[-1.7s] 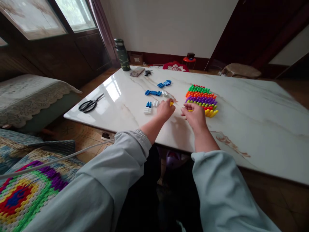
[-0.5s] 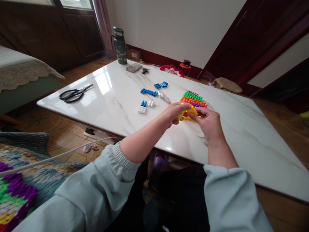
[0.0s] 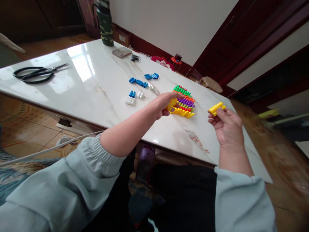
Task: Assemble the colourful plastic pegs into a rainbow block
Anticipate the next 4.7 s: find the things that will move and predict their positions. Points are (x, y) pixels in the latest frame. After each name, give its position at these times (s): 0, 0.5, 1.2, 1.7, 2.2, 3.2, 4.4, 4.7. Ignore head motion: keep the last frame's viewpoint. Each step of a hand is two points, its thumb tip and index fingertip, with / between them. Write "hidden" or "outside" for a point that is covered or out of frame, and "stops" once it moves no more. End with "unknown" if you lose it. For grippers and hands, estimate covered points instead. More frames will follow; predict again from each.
bunch of yellow pegs: (172, 104) (175, 107) (164, 98) (163, 96) (162, 98) (167, 103) (170, 107) (169, 103)
yellow peg piece: (217, 109) (195, 111) (185, 113) hidden hidden hidden hidden hidden
left hand: (184, 96)/(183, 98) (189, 102)/(186, 104) (174, 87)/(172, 89) (172, 87)/(171, 89) (171, 87)/(170, 88) (171, 92)/(175, 96) (172, 112)/(176, 111) (178, 107)/(178, 105)
right hand: (217, 109)/(216, 110) (193, 113)/(197, 110) (183, 115)/(184, 116) (174, 121)/(174, 117) (196, 214)/(186, 195) (195, 103)/(192, 101) (174, 114)/(176, 112) (186, 115)/(184, 113)

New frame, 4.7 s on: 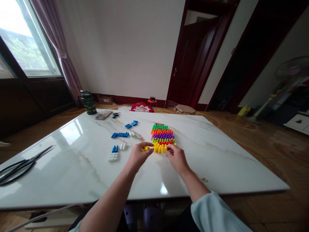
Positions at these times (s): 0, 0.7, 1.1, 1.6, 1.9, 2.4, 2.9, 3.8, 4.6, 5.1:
yellow peg piece: hidden hidden hidden hidden (155, 148) (153, 146) (156, 147) (174, 149) (173, 148) (171, 148)
left hand: (154, 150)/(154, 147) (152, 144)/(150, 143) (153, 145)/(150, 143) (144, 141)/(146, 142) (146, 142)/(150, 143) (149, 149)/(148, 143) (148, 147)/(145, 142) (142, 143)/(140, 140) stops
right hand: (166, 151)/(165, 150) (171, 155)/(169, 155) (166, 155)/(165, 155) (165, 154)/(164, 154) (155, 150)/(153, 143) (151, 149)/(155, 145) (150, 148)/(152, 148) (177, 152)/(176, 149) (175, 150)/(174, 147) (173, 151)/(173, 150)

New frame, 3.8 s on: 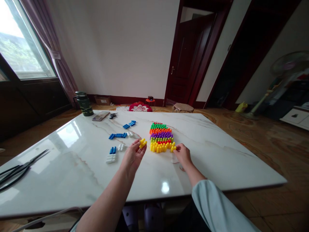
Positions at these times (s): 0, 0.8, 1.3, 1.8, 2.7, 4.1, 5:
bunch of yellow pegs: (143, 144) (142, 144) (143, 144) (149, 143) (174, 140) hidden hidden
left hand: (140, 143)/(138, 140) (140, 144)/(138, 141) (141, 144)/(139, 141) (146, 146)/(145, 141) (143, 143)/(144, 141) (143, 145)/(143, 142) (142, 163)/(143, 160)
right hand: (175, 151)/(175, 148) (174, 149)/(173, 146) (171, 150)/(172, 149) (157, 145)/(157, 145) (170, 141)/(173, 139) (155, 153)/(156, 156) (145, 164)/(143, 168)

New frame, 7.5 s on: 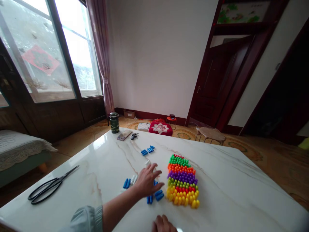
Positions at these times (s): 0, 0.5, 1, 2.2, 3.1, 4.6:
cluster of blue pegs: (148, 150) (151, 150) (156, 149) (149, 182) stops
blue peg piece: (127, 184) hidden hidden (139, 182) hidden hidden
left hand: (161, 183)/(162, 173) (155, 153)/(155, 148) (157, 151)/(158, 149) (139, 185)/(141, 178) (145, 207)/(147, 191) (143, 205)/(147, 192)

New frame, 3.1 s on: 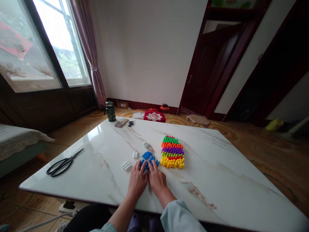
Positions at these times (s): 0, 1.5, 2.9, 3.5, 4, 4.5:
blue peg piece: hidden hidden (169, 178) (169, 175) (166, 170) (165, 166)
right hand: (152, 172)/(149, 163) (148, 169)/(146, 168) (172, 177)/(172, 177) (171, 179)/(169, 174) (165, 170)/(167, 168) (163, 174)/(162, 169)

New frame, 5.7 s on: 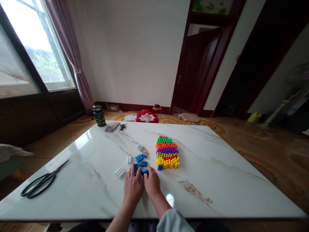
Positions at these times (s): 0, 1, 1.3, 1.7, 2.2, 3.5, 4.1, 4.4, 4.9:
blue peg piece: (145, 172) (172, 175) (168, 171) (166, 168) stops
blue peg piece: (143, 164) (143, 164) (143, 164) (143, 164) (143, 164) (141, 165) (144, 176) (149, 172) (164, 173)
right hand: (148, 174)/(144, 171) (175, 177)/(175, 174) (169, 176)/(168, 177) (166, 174)/(164, 173) (167, 174)/(164, 172) (145, 167)/(140, 162) (146, 177)/(145, 179) (153, 174)/(151, 174) (168, 174)/(167, 171)

